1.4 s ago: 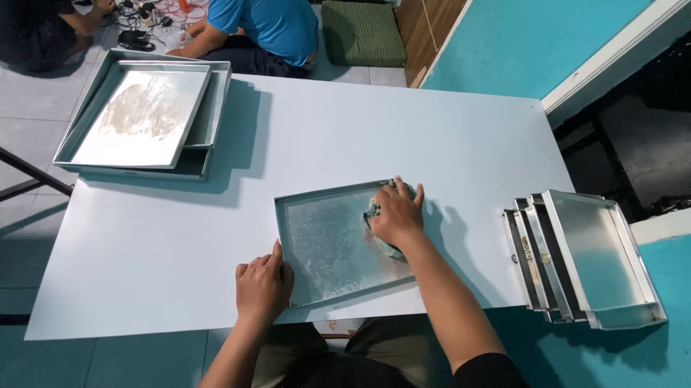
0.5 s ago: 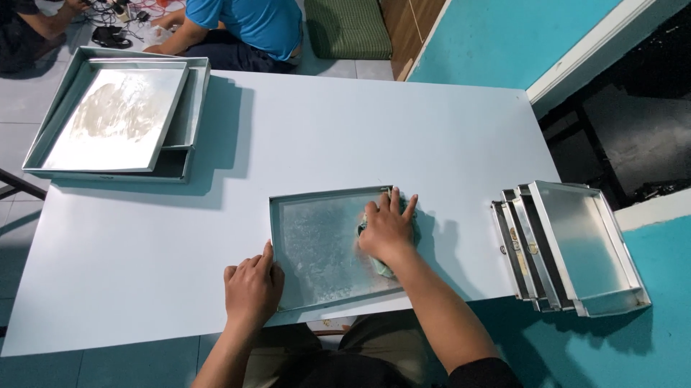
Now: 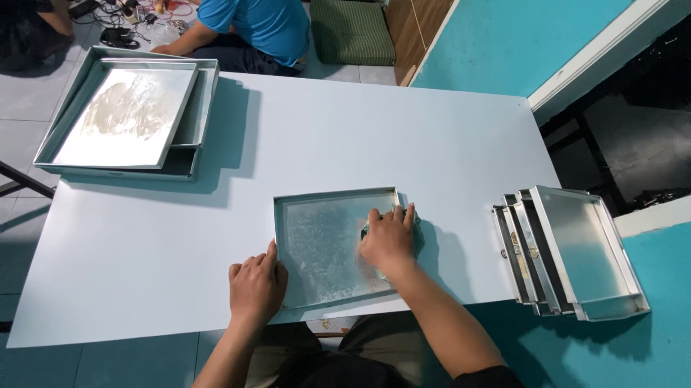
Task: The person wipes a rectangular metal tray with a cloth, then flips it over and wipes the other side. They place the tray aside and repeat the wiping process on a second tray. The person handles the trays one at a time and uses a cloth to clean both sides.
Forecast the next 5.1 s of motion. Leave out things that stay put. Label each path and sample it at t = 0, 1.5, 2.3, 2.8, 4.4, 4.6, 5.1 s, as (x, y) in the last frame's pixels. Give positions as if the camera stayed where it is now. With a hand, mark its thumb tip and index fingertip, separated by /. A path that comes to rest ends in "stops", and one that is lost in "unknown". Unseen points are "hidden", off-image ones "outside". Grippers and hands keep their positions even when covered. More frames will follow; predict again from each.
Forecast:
shallow rectangular metal tray: (340, 247) (346, 241) (347, 243) (347, 241) (363, 248) (354, 259) (340, 255)
green cloth: (385, 240) (308, 240) (348, 242) (318, 242) (463, 294) (464, 312) (483, 304)
left hand: (277, 266)/(273, 244) (280, 261)/(278, 245) (281, 263)/(278, 245) (280, 263)/(279, 246) (272, 250)/(278, 246) (272, 255)/(274, 249) (268, 263)/(279, 245)
right hand: (370, 233)/(376, 217) (306, 265)/(294, 247) (355, 264)/(337, 252) (317, 275)/(301, 252) (485, 272)/(460, 234) (487, 299)/(453, 249) (483, 288)/(464, 263)

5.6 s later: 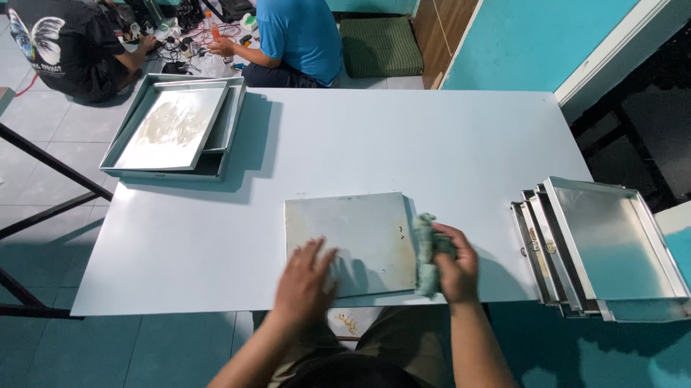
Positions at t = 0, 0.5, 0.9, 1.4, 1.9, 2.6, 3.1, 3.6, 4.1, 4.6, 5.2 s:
green cloth: (429, 254) (395, 239) (389, 201) (384, 253) (392, 210) (395, 251) (370, 202) (379, 240) (379, 225) (340, 227) (345, 202)
left hand: (331, 273)/(334, 247) (369, 294)/(357, 249) (369, 295)/(358, 251) (368, 295)/(356, 250) (367, 297)/(354, 251) (368, 297)/(356, 250) (367, 295)/(356, 251) (363, 301)/(336, 249) (346, 297)/(310, 237) stops
right hand: (433, 256)/(432, 228) (373, 259)/(376, 236) (373, 199)/(373, 184) (375, 276)/(368, 254) (383, 201)/(381, 190) (382, 266)/(380, 244) (362, 216)/(357, 197) (367, 262)/(360, 242) (367, 242)/(361, 222) (339, 247)/(325, 229) (344, 219)/(331, 202)

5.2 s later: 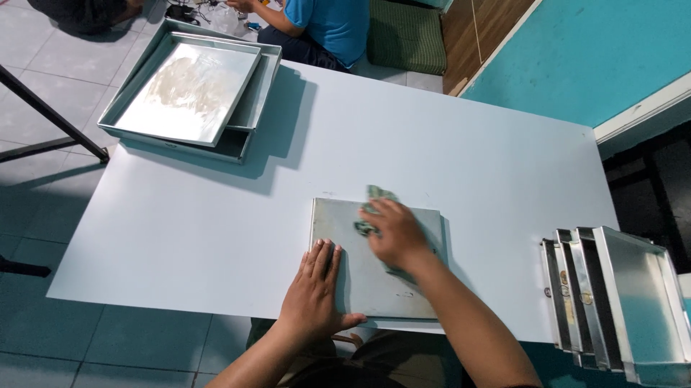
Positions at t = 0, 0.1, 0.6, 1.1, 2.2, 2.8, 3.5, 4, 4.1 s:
green cloth: (376, 213) (346, 209) (329, 213) (371, 212) (358, 237) (409, 239) (404, 236) (369, 238) (365, 239)
left hand: (366, 321)/(336, 250) (365, 321)/(337, 250) (366, 319)/(336, 259) (367, 321)/(338, 260) (366, 318)/(339, 258) (367, 319)/(341, 258) (367, 319)/(339, 257) (344, 315)/(304, 256) (343, 312)/(309, 255)
right hand: (373, 232)/(359, 210) (347, 232)/(331, 209) (339, 239)/(318, 225) (370, 233)/(354, 212) (356, 268)/(339, 241) (402, 260)/(391, 234) (392, 255)/(387, 230) (362, 267)/(352, 235) (356, 269)/(346, 237)

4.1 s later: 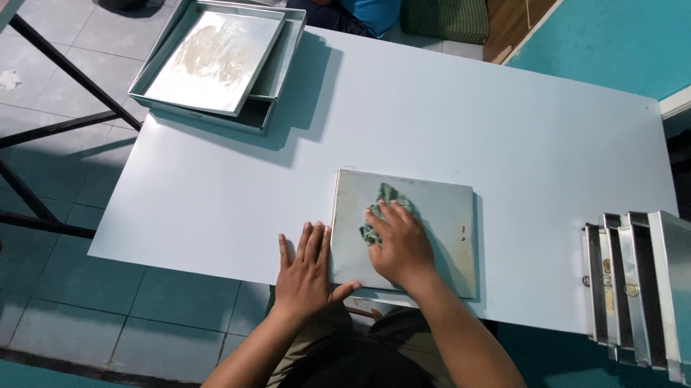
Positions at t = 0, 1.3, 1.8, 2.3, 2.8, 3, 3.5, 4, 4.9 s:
green cloth: (385, 214) (371, 238) (408, 240) (423, 233) (340, 246) (335, 252) (344, 253) (410, 231) (347, 172)
left hand: (360, 286)/(327, 228) (337, 264)/(327, 227) (337, 266)/(329, 228) (334, 265)/(325, 229) (355, 287)/(329, 236) (357, 288)/(330, 234) (359, 286)/(334, 231) (345, 268)/(342, 233) (346, 269)/(334, 230)
right hand: (375, 245)/(366, 212) (376, 271)/(354, 240) (400, 263)/(395, 238) (415, 262)/(433, 226) (355, 281)/(338, 247) (357, 279)/(334, 263) (364, 277)/(345, 256) (420, 253)/(412, 228) (354, 192)/(342, 167)

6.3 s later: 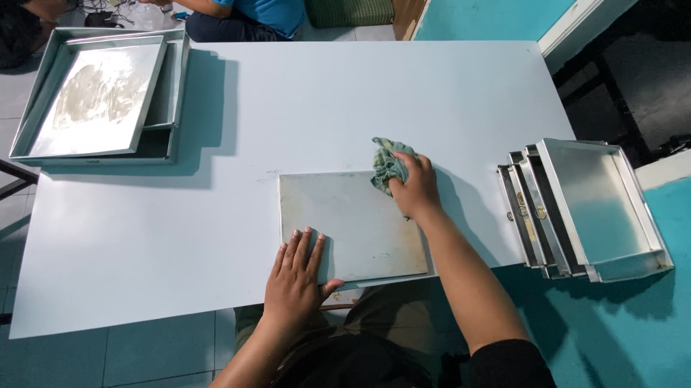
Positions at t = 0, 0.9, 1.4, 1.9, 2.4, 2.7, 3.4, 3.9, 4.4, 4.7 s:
green cloth: (391, 166) (367, 214) (370, 173) (257, 226) (258, 178) (306, 166) (398, 194) (363, 239) (402, 243) (375, 247)
left hand: (343, 284)/(322, 238) (343, 285)/(323, 237) (343, 283)/(322, 237) (342, 278)/(318, 239) (341, 276)/(317, 236) (341, 278)/(317, 236) (343, 279)/(318, 237) (342, 280)/(323, 237) (347, 297)/(323, 238) (347, 304)/(323, 237)
right hand: (397, 180)/(393, 156) (371, 243)/(363, 214) (366, 194)/(368, 168) (277, 234)/(265, 237) (274, 188)/(260, 175) (313, 183)/(307, 159) (397, 212)/(402, 187) (373, 268)/(360, 243) (421, 267)/(401, 247) (390, 269)/(374, 255)

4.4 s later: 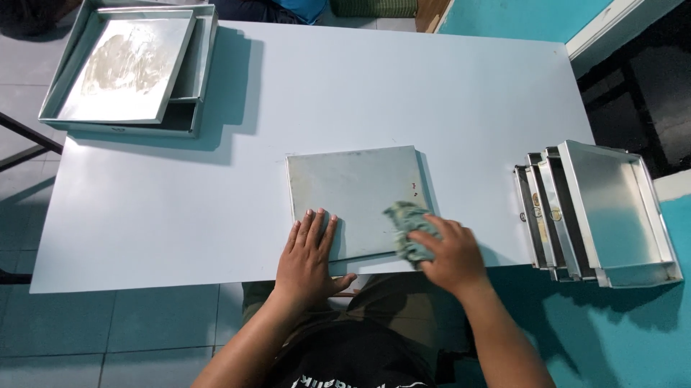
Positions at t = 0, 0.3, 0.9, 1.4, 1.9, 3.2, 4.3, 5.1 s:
green cloth: (411, 232) (384, 233) (412, 230) (335, 240) (333, 242) (404, 204) (288, 226) (380, 150)
left hand: (354, 279)/(334, 220) (353, 286)/(335, 219) (349, 285)/(332, 220) (351, 294)/(318, 213) (297, 259)/(290, 240) (313, 255)/(310, 232) (360, 287)/(356, 237) (358, 272)/(355, 231)
right hand: (428, 257)/(410, 235) (397, 255)/(383, 241) (422, 256)/(409, 236) (354, 262)/(341, 252) (347, 264)/(334, 253) (402, 226)/(404, 205) (292, 245)/(287, 236) (374, 151)/(374, 130)

